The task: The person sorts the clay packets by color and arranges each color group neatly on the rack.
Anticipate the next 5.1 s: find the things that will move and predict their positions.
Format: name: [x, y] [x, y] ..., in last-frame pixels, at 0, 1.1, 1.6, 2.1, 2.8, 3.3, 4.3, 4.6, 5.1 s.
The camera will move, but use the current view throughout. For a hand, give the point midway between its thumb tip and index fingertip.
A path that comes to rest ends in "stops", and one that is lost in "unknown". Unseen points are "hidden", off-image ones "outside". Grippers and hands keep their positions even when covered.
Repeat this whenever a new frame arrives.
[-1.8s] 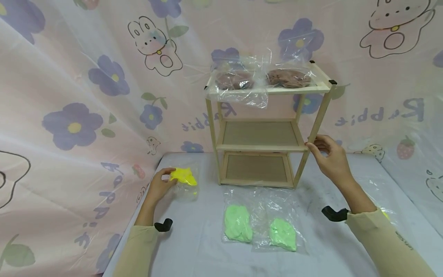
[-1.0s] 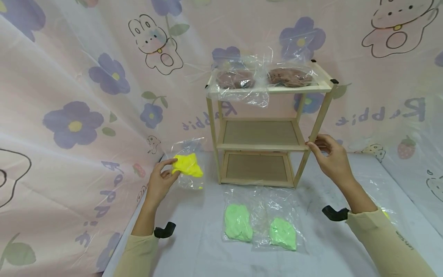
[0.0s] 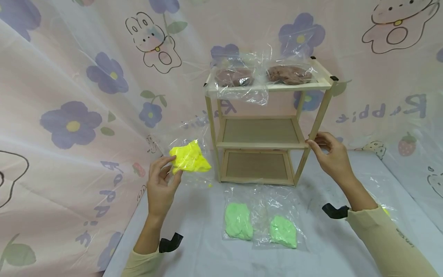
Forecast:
yellow clay packet: [190, 158] [212, 166] [228, 157] [241, 144] [244, 136] stops
left hand: [179, 166] [203, 178] [221, 165] [235, 148] [239, 135] [240, 132] [241, 137] [239, 137] [238, 133]

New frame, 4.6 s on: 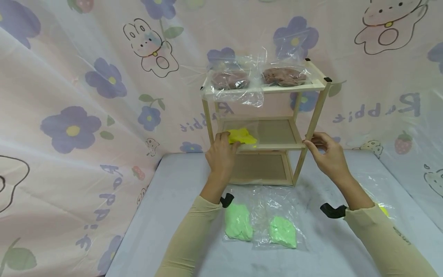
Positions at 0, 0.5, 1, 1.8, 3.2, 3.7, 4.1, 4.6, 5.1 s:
yellow clay packet: [383, 211] [383, 211] [383, 211] [383, 211] [383, 211] [383, 211] [362, 203] [358, 201] [350, 198]
left hand: [237, 138] [236, 135] [235, 134] [223, 137] [216, 135] stops
right hand: [309, 139] [309, 139] [309, 140] [318, 150] [378, 198] [387, 210] [389, 222] [379, 218] [370, 213]

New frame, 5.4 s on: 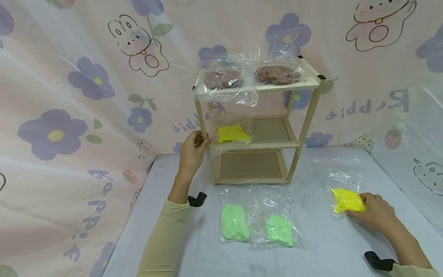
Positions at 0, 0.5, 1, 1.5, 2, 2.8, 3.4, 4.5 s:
yellow clay packet: [347, 201] [345, 200] [343, 197] [349, 178] [342, 175] [323, 177] [294, 165] [277, 134]
right hand: [360, 207] [358, 204] [356, 199] [363, 184] [356, 182] [337, 185] [306, 170] [288, 137]

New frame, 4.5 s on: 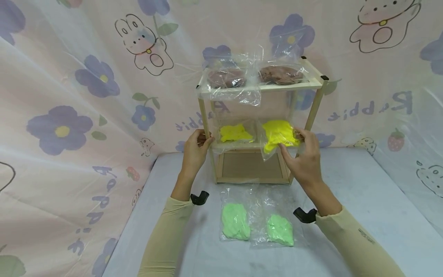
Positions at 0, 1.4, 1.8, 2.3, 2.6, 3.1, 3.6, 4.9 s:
right hand: [290, 137] [282, 135] [281, 134] [282, 134] [284, 140] [288, 167] [289, 195] [288, 233]

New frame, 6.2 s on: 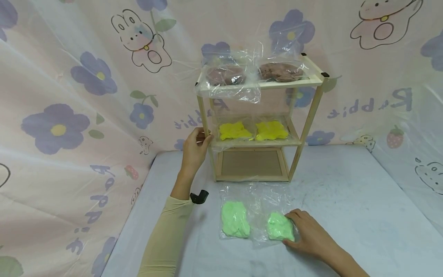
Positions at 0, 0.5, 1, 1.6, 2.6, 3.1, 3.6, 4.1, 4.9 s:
small green clay packet: [280, 227] [289, 227] [297, 219] [303, 209] [280, 190] [271, 175] [267, 164] [270, 160] [269, 165]
right hand: [286, 233] [295, 230] [305, 222] [312, 212] [293, 194] [282, 181] [276, 169] stops

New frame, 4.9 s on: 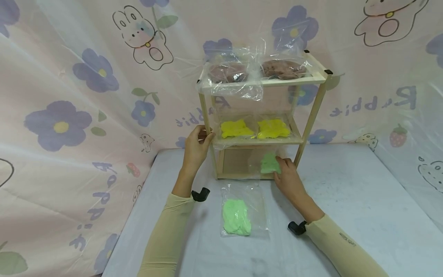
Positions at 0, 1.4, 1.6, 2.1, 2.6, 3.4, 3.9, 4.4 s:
left hand: [215, 132] [215, 131] [215, 131] [215, 132] [213, 135] [214, 169] [222, 192] [226, 214]
right hand: [279, 165] [279, 167] [279, 167] [278, 166] [282, 166] [296, 159] [314, 140] [313, 129]

